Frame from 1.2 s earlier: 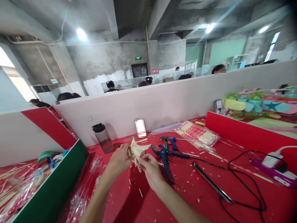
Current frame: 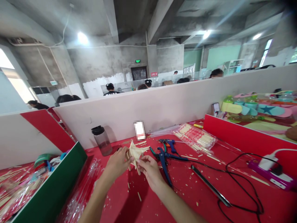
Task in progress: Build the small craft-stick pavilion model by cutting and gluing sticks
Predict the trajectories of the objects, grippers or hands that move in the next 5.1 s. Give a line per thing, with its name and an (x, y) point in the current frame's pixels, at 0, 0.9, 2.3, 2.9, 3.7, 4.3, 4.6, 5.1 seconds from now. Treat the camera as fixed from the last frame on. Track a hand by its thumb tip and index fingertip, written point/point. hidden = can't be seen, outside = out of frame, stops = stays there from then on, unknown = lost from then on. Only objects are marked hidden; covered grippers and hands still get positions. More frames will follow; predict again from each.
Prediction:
blue hot glue gun: (170, 143) (170, 143) (164, 130) (161, 155) (153, 163) stops
left hand: (132, 158)/(129, 155) (136, 157)/(139, 159) (132, 152)/(135, 153) (131, 153)/(133, 156) stops
right hand: (138, 160)/(143, 161) (140, 159)/(146, 159) (166, 138)/(166, 139) (159, 160)/(157, 159) (151, 166)/(155, 169) stops

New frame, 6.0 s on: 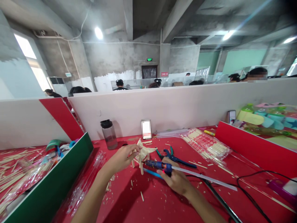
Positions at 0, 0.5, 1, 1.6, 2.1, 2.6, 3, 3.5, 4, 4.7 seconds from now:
blue hot glue gun: (161, 166) (162, 163) (162, 162) (163, 162) (161, 162) (162, 163) (178, 156) hidden hidden (177, 149)
right hand: (158, 169)/(161, 172) (160, 166)/(158, 166) (160, 166)/(158, 166) (160, 165)/(158, 166) (158, 165)/(157, 164) (160, 167)/(158, 167) (174, 170)/(173, 167) unknown

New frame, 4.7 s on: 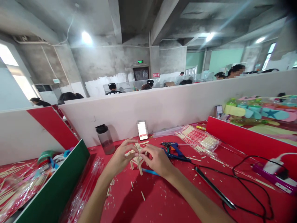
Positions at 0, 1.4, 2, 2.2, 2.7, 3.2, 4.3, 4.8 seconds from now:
left hand: (139, 152)/(138, 155) (134, 151)/(136, 148) (134, 151)/(136, 149) (134, 151)/(136, 149) (134, 151)/(136, 149) (134, 151)/(136, 149) (132, 155)/(136, 148) (134, 154)/(136, 146)
right hand: (140, 155)/(140, 156) (142, 161)/(142, 164) (146, 170)/(140, 162) (146, 170)/(140, 162) (147, 169)/(140, 161) (148, 167)/(149, 169) (141, 163)/(140, 166) (148, 199)/(149, 200)

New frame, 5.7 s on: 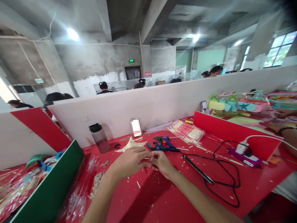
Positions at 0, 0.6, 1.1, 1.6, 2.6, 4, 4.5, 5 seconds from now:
short wooden stick piece: hidden hidden hidden hidden (141, 167) (149, 160) hidden hidden
left hand: (148, 162)/(152, 158) (146, 155)/(147, 156) (129, 153)/(124, 161) (105, 172)/(109, 173) (138, 179)/(136, 182) (110, 172)/(110, 177) (115, 172)/(108, 175) (106, 180)/(108, 175)
right hand: (149, 158)/(151, 162) (152, 149)/(149, 157) (149, 159)/(153, 163) (143, 170)/(141, 175) (139, 173)/(140, 176) (145, 164)/(145, 161) (144, 166)/(146, 165) (144, 166)/(146, 165)

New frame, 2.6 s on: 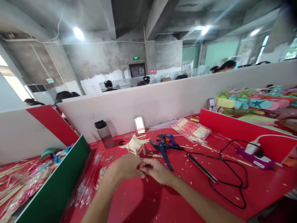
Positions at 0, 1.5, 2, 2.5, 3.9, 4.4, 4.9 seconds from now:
short wooden stick piece: (143, 163) (151, 156) hidden hidden hidden hidden hidden
left hand: (140, 174)/(138, 176) (114, 166)/(113, 171) (119, 166)/(112, 169) (110, 173)/(113, 169) (112, 167)/(119, 167) (120, 167)/(121, 164) (119, 169)/(120, 168)
right hand: (141, 168)/(142, 171) (147, 160)/(147, 157) (146, 161)/(149, 161) (146, 162)/(149, 161) (145, 165)/(148, 163) stops

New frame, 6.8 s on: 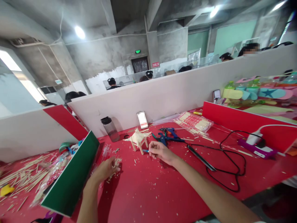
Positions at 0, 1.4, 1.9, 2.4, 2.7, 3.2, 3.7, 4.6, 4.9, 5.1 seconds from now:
small wooden stick offcut: hidden hidden hidden hidden hidden (111, 154) (120, 156) (138, 159) stops
left hand: (117, 169)/(114, 168) (112, 157)/(113, 156) (110, 158)/(113, 155) (112, 154)/(112, 155) (112, 154)/(111, 157) (115, 155)/(114, 153) (111, 155)/(111, 153) (139, 160)/(137, 161) (139, 160)/(139, 162) (136, 159)/(136, 160)
right hand: (148, 150)/(151, 150) (148, 152)/(150, 151) (147, 153)/(148, 153) (146, 156)/(146, 156) (147, 155)/(147, 155) (146, 158)/(147, 156) (148, 154)/(146, 154) (139, 162)/(138, 160) (141, 162)/(139, 163) (141, 162)/(140, 164)

